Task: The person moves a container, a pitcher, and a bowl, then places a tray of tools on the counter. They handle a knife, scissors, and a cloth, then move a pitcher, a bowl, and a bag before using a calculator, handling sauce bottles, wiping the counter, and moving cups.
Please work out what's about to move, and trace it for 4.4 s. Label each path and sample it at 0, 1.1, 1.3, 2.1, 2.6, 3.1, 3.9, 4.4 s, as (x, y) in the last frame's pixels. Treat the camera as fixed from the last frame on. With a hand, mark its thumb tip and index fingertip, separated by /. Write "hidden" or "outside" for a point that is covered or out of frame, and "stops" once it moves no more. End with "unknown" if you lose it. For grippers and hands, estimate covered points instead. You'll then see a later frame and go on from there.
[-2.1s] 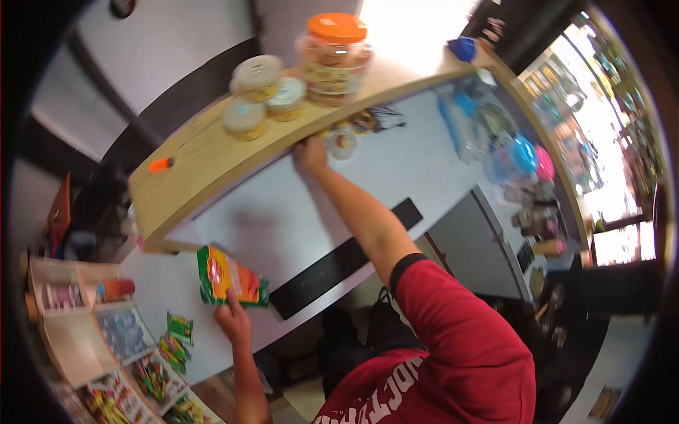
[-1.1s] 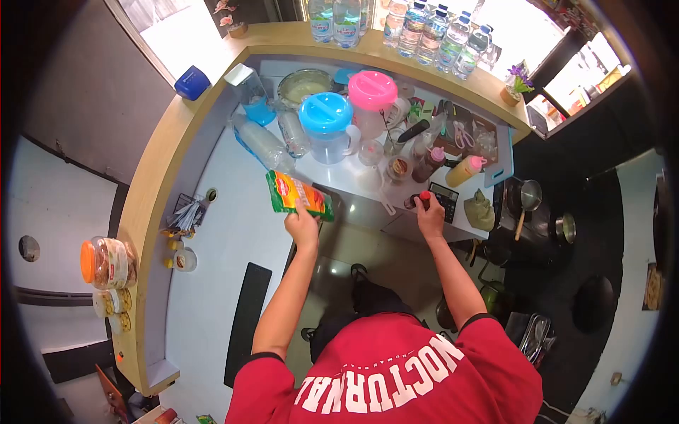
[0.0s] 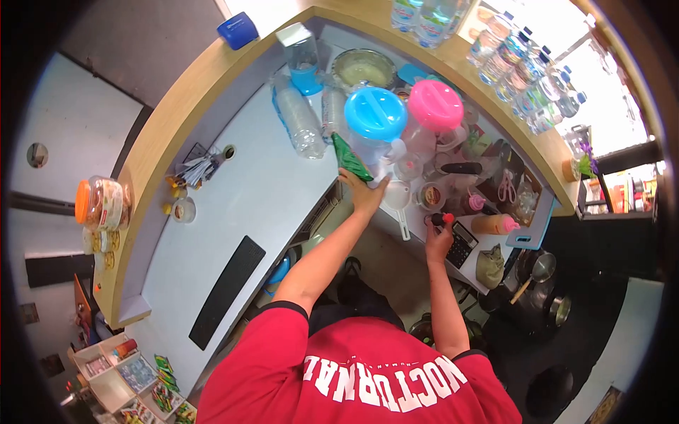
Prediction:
clear plastic cup with logo: (184, 210) (184, 210) (180, 213) (194, 251) (303, 242) (372, 196) (378, 191) (377, 191)
wire holder with paper slips: (198, 167) (198, 167) (200, 165) (235, 192) (400, 284) (501, 261) (506, 242) (502, 245)
left hand: (390, 178)/(339, 170) (191, 215)/(168, 217) (189, 214)/(169, 212) (199, 258)/(181, 242) (305, 258)/(293, 226) (378, 211)/(367, 185) (387, 208)/(362, 183) (386, 215)/(362, 192)
right hand: (430, 219)/(441, 213) (241, 204)/(241, 197) (207, 153)/(214, 146) (247, 197)/(247, 195) (406, 296)/(404, 292) (501, 275)/(498, 275) (504, 254)/(501, 251) (502, 253)/(499, 250)

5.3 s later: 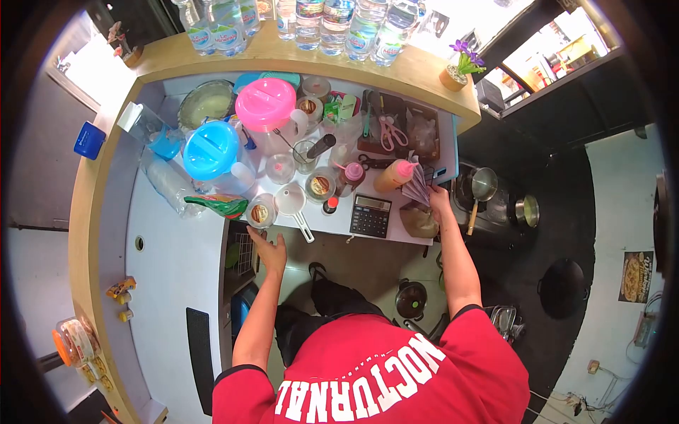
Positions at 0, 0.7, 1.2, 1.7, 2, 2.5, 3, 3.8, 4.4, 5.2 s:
yellow tape dispenser: (121, 286) (121, 286) (121, 286) (126, 291) (175, 313) (335, 243) (349, 203) stops
small shaker with yellow cap: (124, 298) (124, 298) (124, 298) (133, 295) (139, 294) (151, 290) (199, 236) (198, 219) stops
small shaker with yellow cap: (125, 315) (125, 315) (125, 315) hidden hidden hidden hidden (194, 232) stops
olive wiping cloth: (418, 220) (418, 220) (418, 220) (418, 220) (418, 220) (418, 220) (418, 220) (415, 216) (419, 226) (354, 288)
left hand: (280, 235)/(246, 226) (239, 287)/(222, 277) (135, 326)/(123, 333) (129, 312)/(123, 309) (124, 295)/(115, 300) (153, 291)/(144, 289) (205, 238)/(191, 236) (206, 224)/(185, 221) (247, 256)/(215, 259) (353, 300)/(355, 287)
right hand: (427, 184)/(423, 184) (368, 236)/(368, 241) (155, 302)/(148, 293) (125, 293)/(123, 291) (177, 315)/(170, 311) (335, 250)/(339, 252) (346, 210)/(351, 209) (410, 228)/(431, 213) (424, 235)/(428, 234) (368, 283)/(366, 282)

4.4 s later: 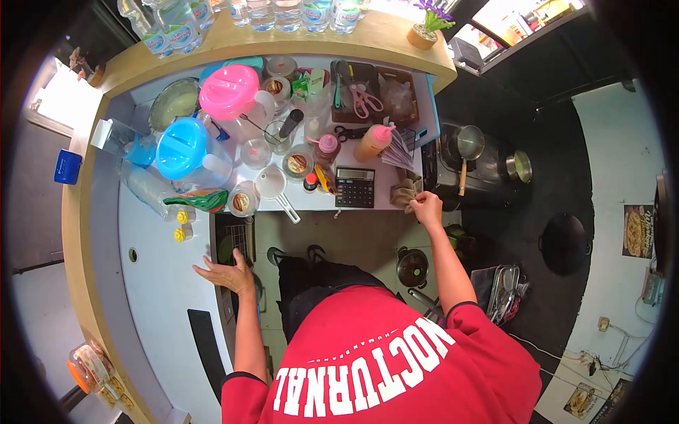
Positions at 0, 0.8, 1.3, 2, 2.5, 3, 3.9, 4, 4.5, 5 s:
olive wiping cloth: (406, 192) (344, 263) (201, 338) (154, 282) (195, 404) (154, 354) (229, 423) (206, 391) (236, 422) (195, 323)
long black rubber bar mat: (207, 352) (207, 352) (207, 352) (205, 404) (228, 393) (264, 392) outside outside outside outside
left hand: (235, 248)/(203, 256) (345, 276)/(346, 262) (216, 374)/(201, 368) (226, 410)/(216, 412) outside outside outside stops
right hand: (413, 201)/(417, 198) (358, 256)/(356, 256) (181, 332)/(180, 323) (147, 284)/(143, 273) (196, 399)/(193, 404) (148, 359)/(145, 353) (226, 421)/(224, 421) (201, 388)/(197, 387) (247, 423)/outside (190, 320)/(189, 315)

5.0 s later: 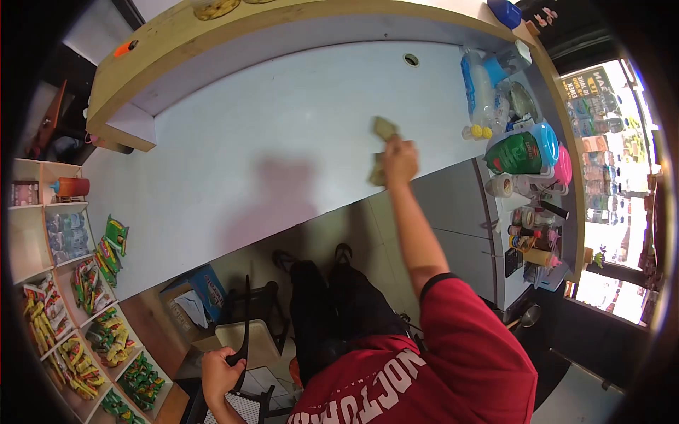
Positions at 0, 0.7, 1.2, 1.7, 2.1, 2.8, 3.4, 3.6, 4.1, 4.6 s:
olive wiping cloth: (383, 148) (421, 282) (446, 196) (260, 198) (245, 193) (313, 145) (402, 185) (421, 225) (484, 308) (513, 289)
long black rubber bar mat: (246, 323) (344, 252) (281, 129) (221, 135) (223, 130) (234, 160) (303, 189) (305, 189) (299, 180) (310, 182)
left hand: (243, 364)/(236, 360) (277, 290)/(253, 286) (200, 159)/(198, 161) (137, 164)/(137, 166) (148, 153)/(147, 156) (155, 191)/(152, 191) (214, 208)/(207, 209) (214, 207)/(206, 206) (235, 223)/(211, 213) (440, 253)/(442, 240)
right hand: (392, 142)/(395, 140) (430, 274)/(434, 274) (461, 189)/(464, 184) (245, 210)/(245, 203) (237, 170)/(244, 162) (318, 120)/(330, 125) (414, 166)/(417, 172) (428, 216)/(430, 218) (507, 308)/(505, 310) (519, 287)/(524, 288)

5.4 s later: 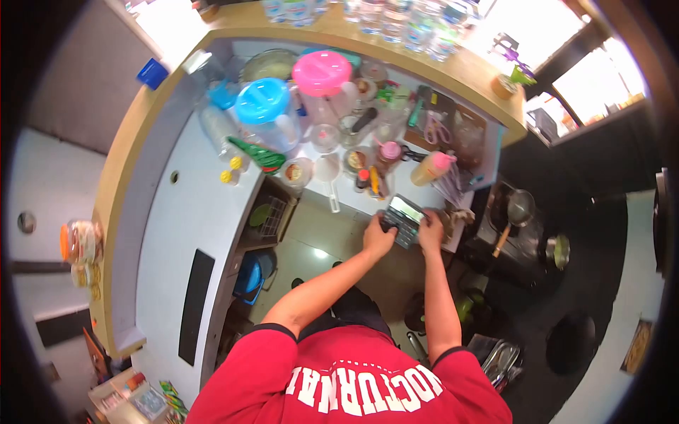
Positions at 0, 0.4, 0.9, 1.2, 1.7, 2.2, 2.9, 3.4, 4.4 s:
small shaker with yellow cap: (237, 163) (237, 163) (237, 163) (237, 163) (237, 163) (237, 165) (168, 268) (136, 313) hidden
small shaker with yellow cap: (227, 177) (227, 177) (227, 177) (227, 177) (227, 177) (229, 178) (161, 284) (135, 321) hidden
black calculator: (403, 220) (375, 257) (201, 236) (175, 224) (173, 220) stops
left hand: (394, 227)/(381, 213) (352, 259)/(356, 251) (193, 255)/(192, 251) (169, 239)/(169, 236) (168, 238)/(166, 236) (231, 186)/(224, 173) (165, 282)/(159, 283) (138, 317)/(135, 320) (158, 341)/(160, 339)
right hand: (423, 218)/(425, 211) (398, 245)/(397, 238) (334, 278)/(338, 270) (347, 297)/(358, 299) (269, 243)/(271, 235) (231, 178)/(224, 160) (169, 272)/(160, 266) (136, 317)/(130, 311) (153, 324)/(151, 321)

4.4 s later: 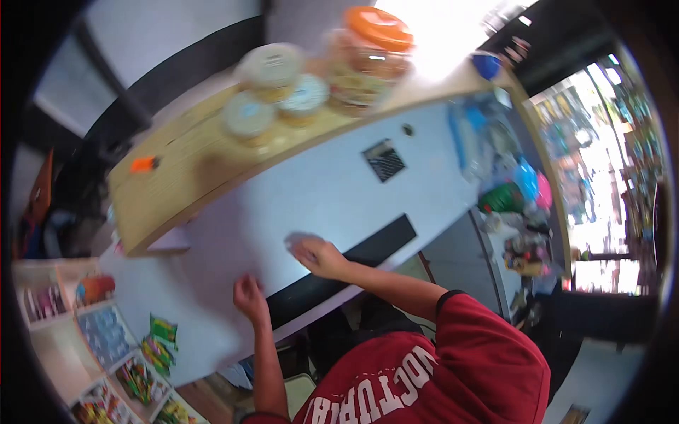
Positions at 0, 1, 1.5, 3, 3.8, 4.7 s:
dark sauce squeeze bottle with pink cap: (533, 252) (533, 252) (533, 253) (474, 294) (450, 286) (207, 204)
orange sauce squeeze bottle with pink cap: (531, 269) (531, 269) (531, 269) (531, 269) (553, 271) (269, 199)
left hand: (249, 276)/(249, 274) (497, 263)/(501, 247) (501, 244)/(508, 223) (487, 302)/(485, 286) (467, 287)/(461, 275) (221, 208)/(195, 210)
right hand: (299, 256)/(299, 251) (518, 268)/(526, 267) (536, 260)/(544, 259) (539, 266)/(546, 274) (560, 268)/(569, 272) (265, 219)/(262, 186)

